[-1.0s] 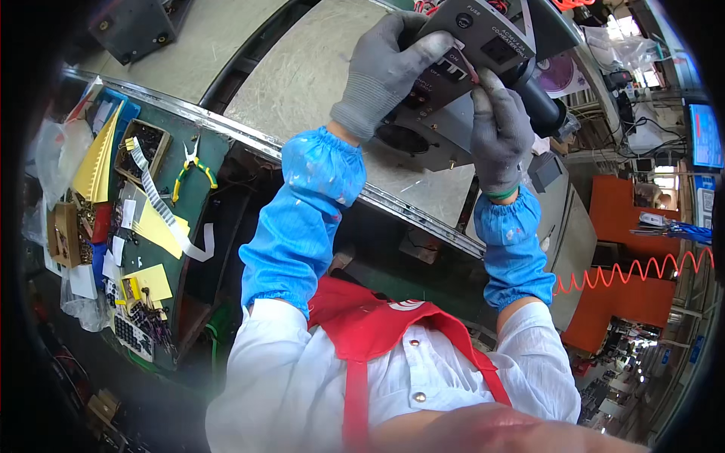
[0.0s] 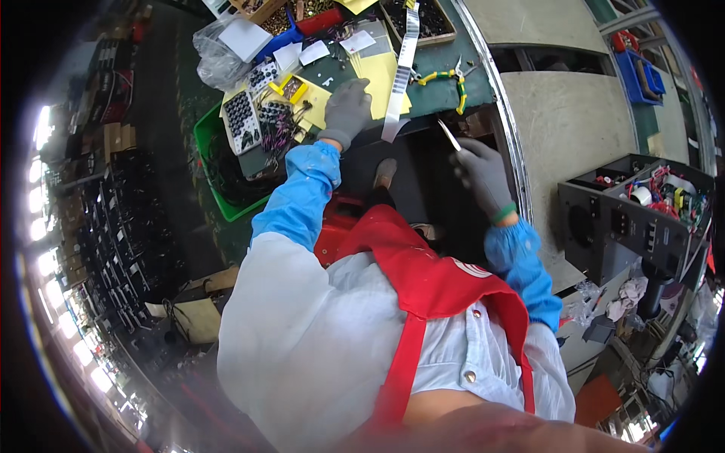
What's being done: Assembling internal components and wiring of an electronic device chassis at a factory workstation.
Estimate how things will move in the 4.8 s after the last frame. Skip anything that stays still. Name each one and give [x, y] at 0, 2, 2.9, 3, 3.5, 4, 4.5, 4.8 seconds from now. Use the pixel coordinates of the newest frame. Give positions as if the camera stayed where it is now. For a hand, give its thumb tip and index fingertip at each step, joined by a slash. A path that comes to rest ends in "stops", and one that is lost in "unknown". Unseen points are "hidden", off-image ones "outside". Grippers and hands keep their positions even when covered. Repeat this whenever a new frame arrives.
metal tweezers: [450, 136] [556, 224] [577, 287] [583, 286] [578, 273] [592, 294] [597, 311] [602, 312]
silver printed label sticker: hidden [573, 191] [575, 288] [575, 283] [576, 278] [587, 289] [593, 299] [602, 301]
left hand: [369, 97]/[367, 82] [562, 172]/[557, 174] [579, 271]/[576, 268] [577, 265]/[574, 261] [578, 264]/[573, 259] [587, 267]/[578, 259] [593, 273]/[585, 266] [603, 279]/[597, 273]
right hand: [462, 153]/[453, 146] [551, 218]/[537, 206] [588, 288]/[574, 269] [589, 285]/[578, 267] [597, 276]/[574, 252] [587, 295]/[579, 281] [591, 305]/[586, 297] [597, 306]/[590, 300]

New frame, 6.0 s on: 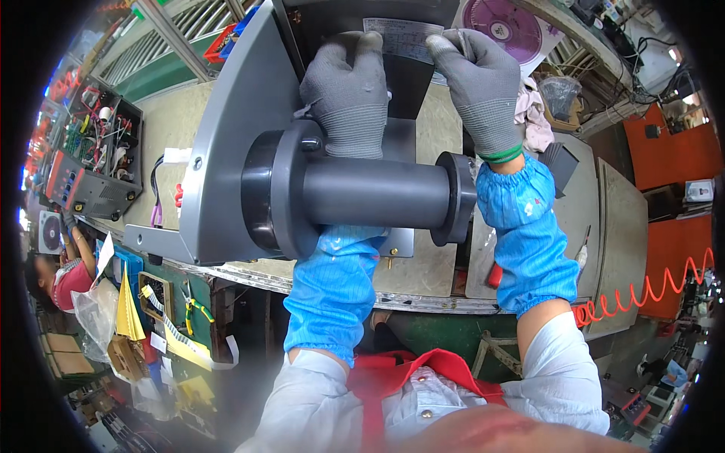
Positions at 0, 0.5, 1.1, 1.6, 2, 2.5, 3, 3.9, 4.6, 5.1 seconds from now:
metal tweezers: [464, 44] [463, 44] [464, 45] [512, 148] [478, 179] [275, 344] [200, 335] [179, 343] stops
silver printed label sticker: [402, 40] [402, 39] [402, 38] [383, 32] [409, 36] [409, 36] hidden hidden hidden hidden
left hand: [376, 36]/[369, 42] [379, 36]/[370, 40] [387, 44]/[366, 57] [413, 53]/[409, 24] [340, 66]/[332, 43] [318, 341]/[320, 322] [207, 346]/[211, 342] [311, 422]/[311, 421] [255, 402]/[255, 402] [252, 395]/[252, 396]
right hand: [434, 40]/[438, 42] [436, 40]/[444, 50] [440, 42]/[444, 39] [489, 138]/[481, 133] [456, 176]/[447, 174] [320, 321]/[316, 309] [290, 349]/[293, 342] [252, 391]/[258, 385] [286, 423]/[292, 421] [318, 424]/[324, 424]

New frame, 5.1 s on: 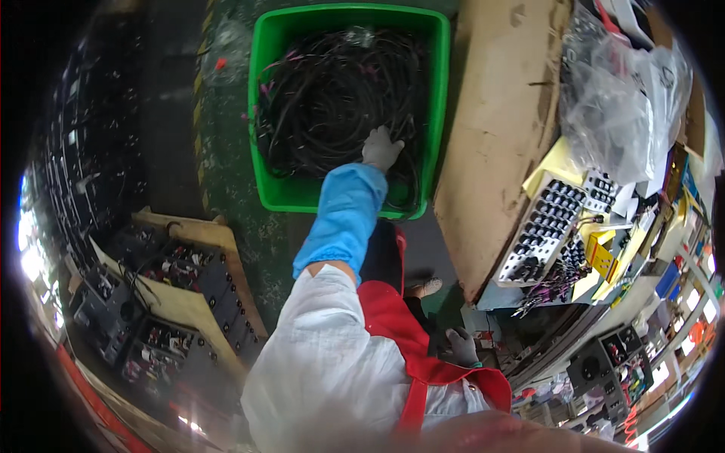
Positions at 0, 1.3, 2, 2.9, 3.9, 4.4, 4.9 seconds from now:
black power cable: [410, 170] outside [481, 389] [554, 372] [590, 391] [561, 390] [572, 394]
tape-wrapped pneumatic screwdriver: [499, 408] [499, 408] [499, 408] [499, 408] [499, 408] [499, 406] [494, 394]
left hand: [398, 146]/[385, 137] outside [476, 345]/[474, 338] [644, 199]/[644, 190] [613, 384]/[605, 388] [578, 388]/[572, 389] [586, 396]/[590, 391]
right hand: [450, 332]/[446, 333] [434, 341]/[420, 344] [545, 395]/[545, 388] [545, 382]/[543, 378] [569, 397]/[570, 388] [500, 400]/[498, 402] [496, 392]/[492, 393]

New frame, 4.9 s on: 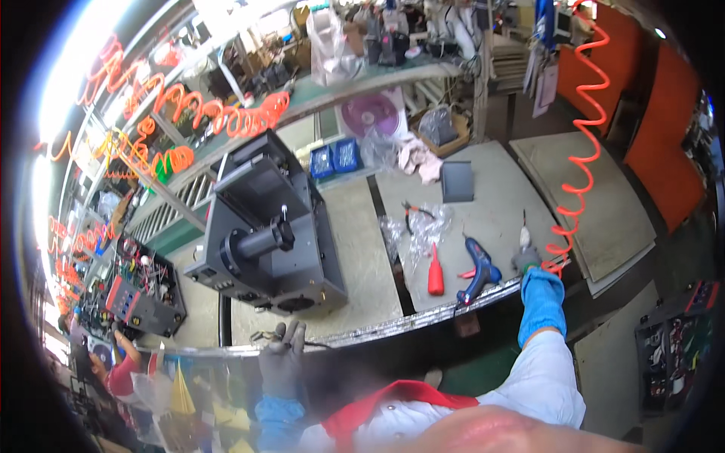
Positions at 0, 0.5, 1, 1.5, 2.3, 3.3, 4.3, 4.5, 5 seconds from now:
black power cable: [312, 344] [308, 342] [292, 352] [257, 329] [259, 327] [260, 329] [278, 346] [274, 350] [257, 307]
tape-wrapped pneumatic screwdriver: [526, 246] [439, 350] [275, 406] [261, 401] [259, 387] [270, 389] [269, 390] [271, 390] [256, 388]
left hand: [279, 346]/[280, 329] [283, 315]/[292, 313] [272, 326]/[280, 319] [252, 324]/[263, 326] [258, 323]/[266, 322] [262, 326]/[269, 325] [268, 334]/[278, 337] [271, 337]/[272, 342] [263, 307]/[264, 315]
right hand: [515, 257]/[524, 255] [454, 362]/[443, 340] [301, 431]/[303, 394] [285, 428]/[297, 389] [283, 412]/[294, 375] [293, 415]/[305, 377] [289, 410]/[308, 378] [290, 411]/[309, 376] [280, 414]/[291, 374]

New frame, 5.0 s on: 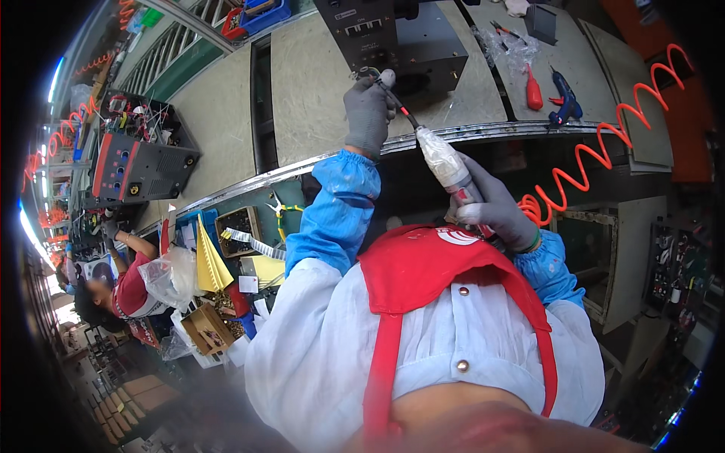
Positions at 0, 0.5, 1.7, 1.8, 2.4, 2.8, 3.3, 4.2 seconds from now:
black power cable: [372, 77] [385, 92] hidden hidden hidden hidden [414, 121] [414, 121]
tape-wrapped pneumatic screwdriver: [449, 170] [440, 160] [418, 134] [418, 133] [418, 133] [414, 133] [424, 153] [430, 193]
left hand: [390, 74]/[386, 86] [398, 82]/[393, 96] [407, 76]/[406, 90] [407, 77]/[406, 90] [406, 76]/[402, 86] [406, 77]/[400, 85] [367, 103]/[377, 99] [356, 121]/[374, 133]
right hand: [466, 214]/[449, 158] [451, 204]/[441, 150] [426, 161]/[415, 140] [424, 161]/[415, 140] [427, 151]/[416, 139] [416, 147]/[411, 137] [423, 180]/[424, 144] [440, 224]/[426, 183]

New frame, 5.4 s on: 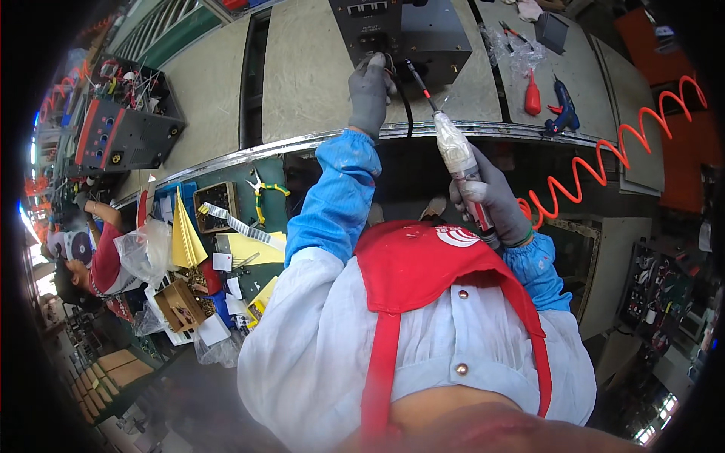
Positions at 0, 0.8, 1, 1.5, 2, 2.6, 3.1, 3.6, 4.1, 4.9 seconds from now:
tape-wrapped pneumatic screwdriver: [458, 156] [417, 129] [412, 125] [402, 124] [396, 122] [400, 130] [403, 180] [406, 179] [408, 175] [433, 159]
left hand: [380, 55]/[388, 66] [384, 52]/[387, 53] [384, 55]/[388, 54] [384, 54]/[389, 56] [387, 53]/[393, 55] [382, 70]/[388, 70] [345, 100]/[355, 105] [346, 87]/[349, 100] [348, 85]/[355, 99] [375, 70]/[379, 63]
right hand: [469, 192]/[454, 147] [412, 158]/[417, 124] [406, 153]/[413, 120] [403, 136]/[398, 132] [398, 133]/[393, 129] [389, 148]/[393, 134] [402, 209]/[400, 170] [409, 212]/[402, 167] [413, 208]/[405, 166] [446, 178]/[428, 154]

